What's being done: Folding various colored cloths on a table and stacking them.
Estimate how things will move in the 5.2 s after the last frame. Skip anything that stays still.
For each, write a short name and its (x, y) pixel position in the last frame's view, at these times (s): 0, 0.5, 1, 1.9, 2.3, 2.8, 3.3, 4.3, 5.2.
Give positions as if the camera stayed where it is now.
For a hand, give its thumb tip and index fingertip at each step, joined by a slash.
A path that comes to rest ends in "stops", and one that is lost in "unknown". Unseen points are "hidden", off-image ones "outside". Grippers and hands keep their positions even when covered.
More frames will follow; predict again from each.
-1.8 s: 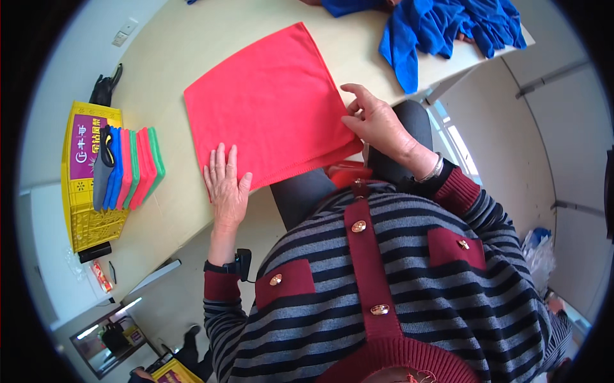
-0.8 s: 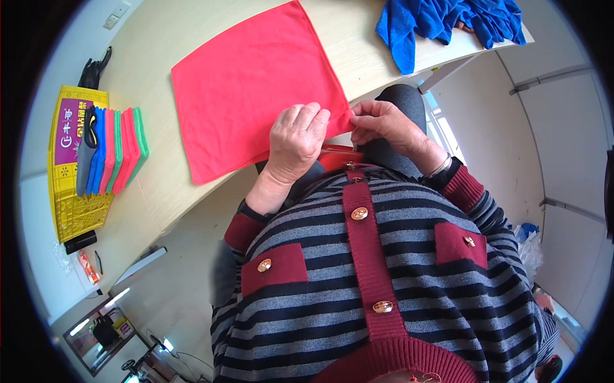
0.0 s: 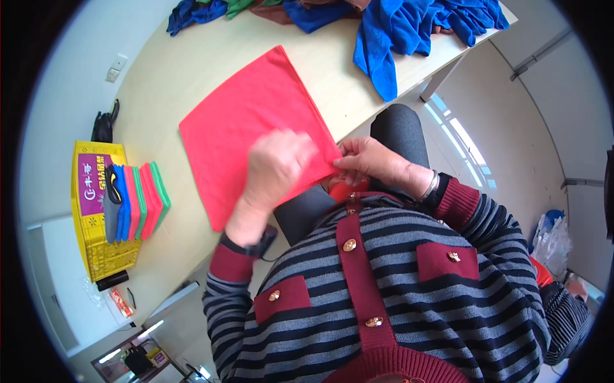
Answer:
red cloth: (254, 129) (262, 143) (258, 140) (269, 124) (269, 124) (269, 124) (269, 124) (253, 129) (248, 138)
left hand: (310, 149)/(307, 139) (268, 53)/(266, 48) (261, 49)/(261, 45) (240, 76)/(239, 72) (258, 177)/(252, 157) (248, 190)/(243, 181) (230, 190)/(226, 185) (201, 186)/(207, 193) (219, 211)/(212, 210)
right hand: (333, 160)/(331, 162) (331, 171)/(329, 171) (331, 167)/(330, 166) (364, 131)/(365, 137) (274, 70)/(271, 52) (276, 70)/(268, 52) (284, 68)/(273, 49) (228, 196)/(224, 183) (234, 215)/(231, 202)

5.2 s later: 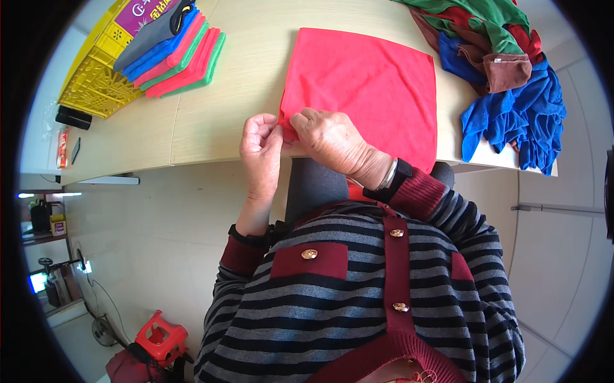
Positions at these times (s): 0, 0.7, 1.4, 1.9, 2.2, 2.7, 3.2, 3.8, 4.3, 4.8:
red cloth: (363, 94) (376, 86) (433, 24) (437, 8) (462, 19) (389, 71) (349, 91) (362, 87) stops
left hand: (279, 125)/(273, 118) (278, 93)/(280, 76) outside unknown
right hand: (294, 141)/(305, 128) (313, 113)/(317, 106) (551, 37)/(544, 25) unknown

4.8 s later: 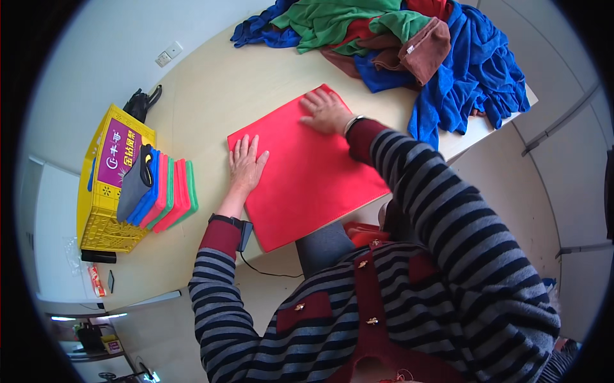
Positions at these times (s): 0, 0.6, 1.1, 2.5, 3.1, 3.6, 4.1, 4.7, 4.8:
red cloth: (305, 168) (305, 168) (305, 168) (286, 179) (293, 186) (293, 187) (283, 177) stops
left hand: (266, 154)/(254, 136) (255, 189)/(238, 170) (285, 245)/(272, 222) (294, 238)/(301, 224) (296, 242)/(293, 226) (280, 257)/(274, 237) (227, 208)/(230, 205) (227, 217)/(220, 213) (239, 230)/(222, 222)
right hand: (300, 122)/(302, 100) (346, 162)/(338, 134) (361, 201)/(346, 170) (344, 161)/(330, 143) (357, 175)/(342, 155) (377, 158)/(368, 154) (316, 120)/(316, 122) (321, 128)/(326, 125) (338, 138)/(341, 134)

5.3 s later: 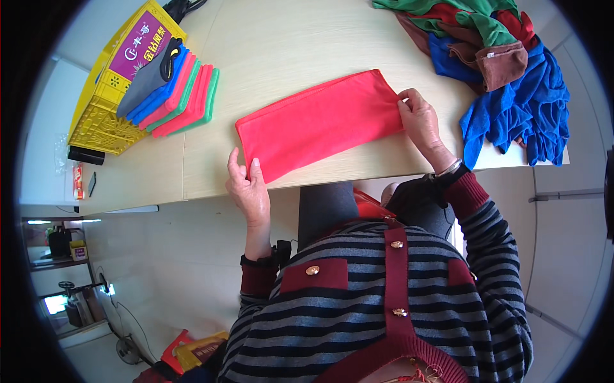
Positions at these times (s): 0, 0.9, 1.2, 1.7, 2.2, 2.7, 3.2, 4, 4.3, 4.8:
red cloth: (321, 123) (323, 124) (323, 124) (323, 124) (323, 124) (323, 124) (323, 124) (326, 122) (315, 123) (346, 107)
left hand: (257, 161)/(239, 149) (323, 144)/(313, 121) (285, 139)/(273, 116) (261, 118)/(254, 114) (269, 124)/(260, 110) (296, 174)/(288, 148) (312, 134)/(296, 110) (264, 135)/(261, 123) (252, 123)/(259, 109) (329, 72)/(328, 68)
right hand: (401, 103)/(401, 98) (331, 131)/(329, 103) (377, 119)/(380, 92) (330, 127)/(331, 96) (353, 133)/(353, 101) (370, 112)/(373, 84) (335, 123)/(334, 93) (324, 125)/(329, 97) (312, 129)/(314, 101) (341, 176)/(338, 144)

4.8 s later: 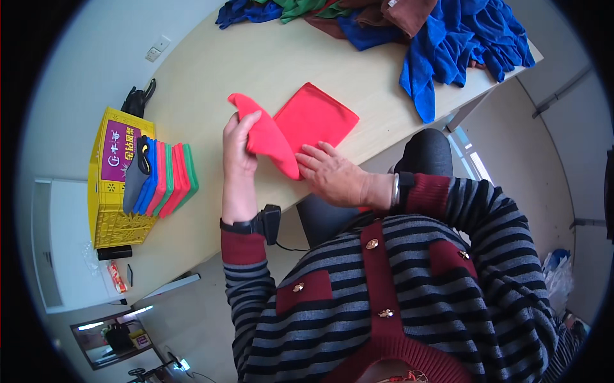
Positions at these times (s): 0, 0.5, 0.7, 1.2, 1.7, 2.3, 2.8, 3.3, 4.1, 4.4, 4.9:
red cloth: (288, 129) (312, 127) (317, 126) (313, 122) (313, 122) (311, 128) (221, 138) (131, 164) (126, 177) stops
left hand: (254, 111)/(255, 107) (318, 97)/(315, 100) (318, 95)/(319, 103) (321, 144)/(300, 118) (311, 138)/(280, 114) (294, 132)/(278, 133) (190, 131)/(195, 125) (121, 184)/(125, 182) (258, 174)/(260, 179) (269, 177)/(267, 178) (291, 76)/(289, 81)
right hand: (314, 188)/(298, 163) (324, 197)/(305, 172) (330, 193)/(312, 169) (288, 141)/(282, 117) (315, 104)/(312, 79) (326, 111)/(326, 87) (341, 118)/(339, 97) (340, 123)/(337, 102) (343, 123)/(337, 105) (347, 126)/(340, 108) (397, 101)/(398, 84)

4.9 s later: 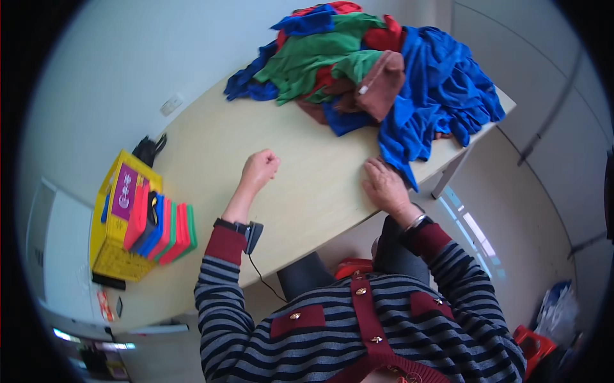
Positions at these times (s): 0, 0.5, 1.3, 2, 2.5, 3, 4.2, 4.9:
brown cloth with white tag: (380, 84) (374, 82) (237, 226) (245, 246) (240, 194) (220, 178) (219, 186) (224, 189)
left hand: (278, 161)/(276, 165) (357, 98)/(350, 101) (206, 179)/(208, 175) (252, 195)/(256, 193) (159, 165)/(157, 160) (133, 182)/(133, 178) (177, 271)/(179, 267) (175, 270)/(177, 267)
right hand: (366, 182)/(367, 166) (359, 183)/(361, 167) (352, 182)/(353, 169) (282, 189)/(281, 179) (343, 71)/(332, 70) (397, 40)/(383, 38) (376, 138)/(363, 134) (361, 177)/(356, 167)

